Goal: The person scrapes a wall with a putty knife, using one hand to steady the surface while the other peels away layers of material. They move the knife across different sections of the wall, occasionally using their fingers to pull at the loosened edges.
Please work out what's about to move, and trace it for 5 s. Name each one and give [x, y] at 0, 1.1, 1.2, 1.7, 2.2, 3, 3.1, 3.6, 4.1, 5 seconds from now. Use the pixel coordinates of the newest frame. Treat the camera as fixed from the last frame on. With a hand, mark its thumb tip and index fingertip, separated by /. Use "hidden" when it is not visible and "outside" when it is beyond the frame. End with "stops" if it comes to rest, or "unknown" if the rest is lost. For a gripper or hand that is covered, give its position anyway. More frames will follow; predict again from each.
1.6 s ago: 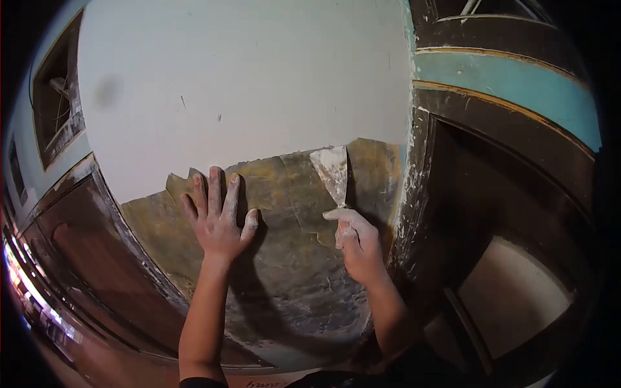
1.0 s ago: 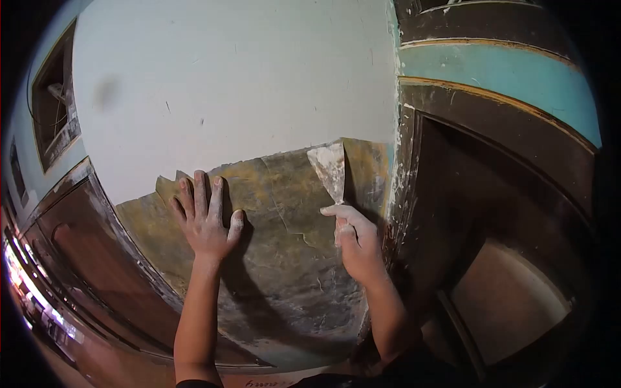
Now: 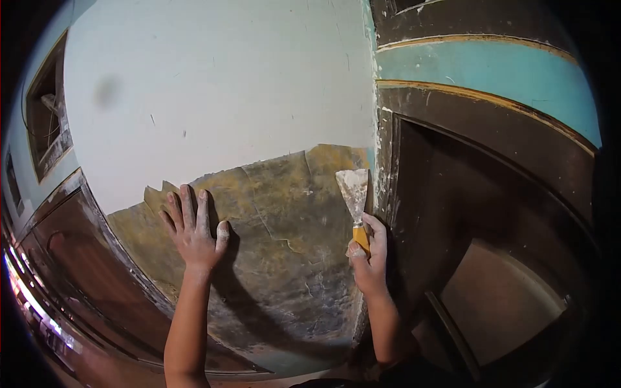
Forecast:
putty knife with yellow handle: [357, 213] [322, 213] [319, 216] [309, 231] [283, 220] [249, 209] [250, 212] [238, 216] [221, 222] [207, 224]
right hand: [353, 241]/[362, 214] [326, 240]/[327, 210] [323, 243]/[323, 214] [312, 257]/[313, 228] [288, 248]/[288, 220] [254, 236]/[257, 205] [252, 238]/[258, 208] [240, 243]/[245, 215] [223, 249]/[227, 222] [209, 252]/[213, 224]

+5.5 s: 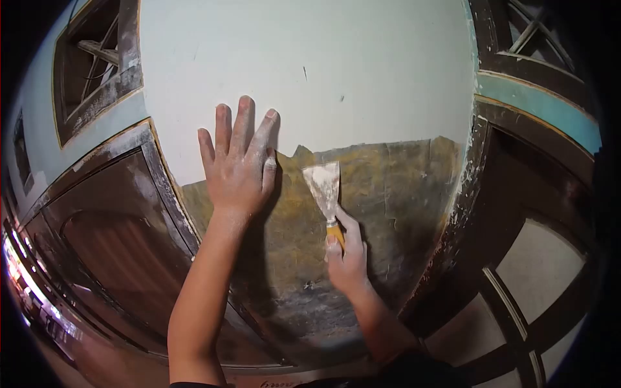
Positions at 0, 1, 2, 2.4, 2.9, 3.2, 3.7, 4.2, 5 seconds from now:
putty knife with yellow handle: [329, 210] [304, 192] [286, 206] [280, 200] [305, 201] [300, 201] [297, 197] [293, 199] [298, 179]
right hand: [331, 235]/[335, 208] [306, 221]/[309, 191] [289, 233]/[295, 206] [283, 228]/[288, 198] [310, 230]/[313, 201] [305, 231]/[307, 200] [303, 226]/[306, 193] [294, 228]/[301, 199] [308, 209]/[305, 178]

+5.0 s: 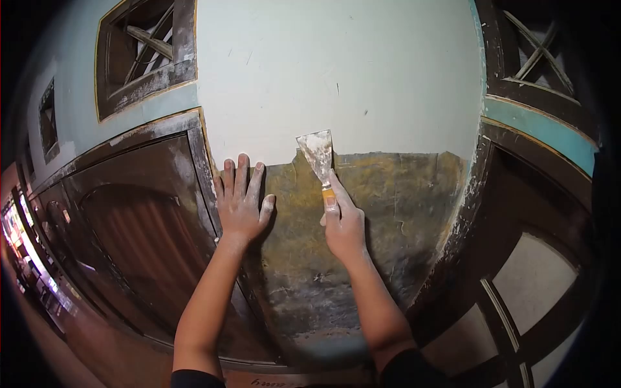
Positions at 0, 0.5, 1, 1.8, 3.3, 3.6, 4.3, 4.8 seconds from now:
putty knife with yellow handle: [323, 176] [340, 247] [326, 246] [305, 200] [310, 194] [310, 193] [305, 203] [303, 196]
left hand: [267, 196]/[257, 163] [295, 237]/[274, 200] [324, 260]/[324, 255] [310, 207]/[312, 214] [313, 200]/[319, 210] [313, 199]/[319, 208] [309, 209]/[314, 218] [305, 202]/[313, 212]
right hand: [330, 202]/[329, 176] [348, 263]/[349, 249] [330, 274]/[328, 261] [367, 104]/[367, 77] [365, 109]/[366, 81] stops

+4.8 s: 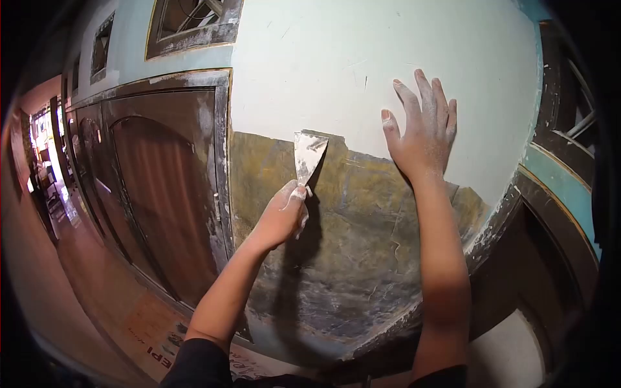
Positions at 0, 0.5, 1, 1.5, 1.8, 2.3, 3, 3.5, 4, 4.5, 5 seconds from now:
putty knife with yellow handle: [303, 179] [287, 192] [252, 218] [242, 184] [237, 164] [237, 169] [236, 161] [241, 160] [244, 170] stops
left hand: [302, 186]/[307, 199] [283, 201]/[291, 213] [252, 236]/[250, 225] [243, 205]/[236, 175] [237, 190]/[231, 152] [233, 196]/[233, 159] [231, 187]/[233, 151] [234, 187]/[235, 151] [242, 197]/[238, 158] [244, 191]/[240, 152] [243, 192]/[241, 153]

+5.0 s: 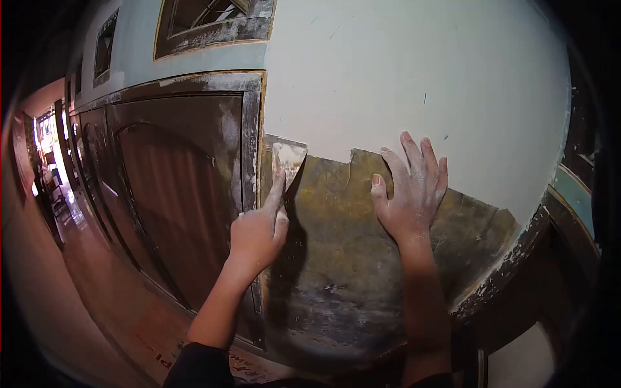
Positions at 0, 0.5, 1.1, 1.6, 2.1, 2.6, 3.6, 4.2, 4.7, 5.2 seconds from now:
putty knife with yellow handle: [281, 187] [290, 192] [297, 188] [306, 199] [311, 189] [319, 207] [324, 200] [331, 210] [296, 184] [272, 177]
left hand: [279, 215]/[275, 171] [287, 219]/[284, 178] [295, 215]/[291, 170] [299, 224]/[298, 182] [308, 217]/[304, 170] [313, 234]/[312, 187] [318, 229]/[317, 182] [325, 234]/[323, 190] [298, 208]/[288, 163] [275, 195]/[264, 150]
right hand: [383, 177]/[385, 153] [381, 178]/[385, 155] [382, 179]/[386, 155] [380, 180]/[383, 158] [380, 179]/[384, 157] [428, 145]/[435, 114] [413, 160]/[419, 132] [413, 163]/[420, 137] [402, 195]/[406, 167] [398, 197]/[402, 167]

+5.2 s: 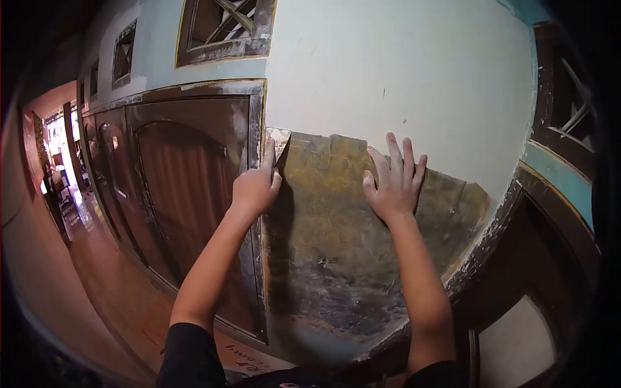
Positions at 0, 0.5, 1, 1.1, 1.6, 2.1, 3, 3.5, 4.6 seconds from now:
putty knife with yellow handle: [272, 160] [324, 198] [373, 212] [379, 213] [370, 204] [356, 200] [364, 187] [364, 193] [362, 185]
left hand: [274, 174]/[266, 139] [325, 203]/[318, 160] [371, 254]/[370, 193] [371, 257]/[375, 197] [319, 164]/[334, 136] [308, 167]/[320, 140] stops
right hand: [372, 174]/[373, 149] [328, 222]/[330, 196] [361, 232]/[366, 218] [364, 231]/[367, 218] [366, 226]/[378, 199] [345, 213]/[365, 183] [356, 197]/[370, 175] [359, 202]/[371, 180] [356, 195]/[369, 172]

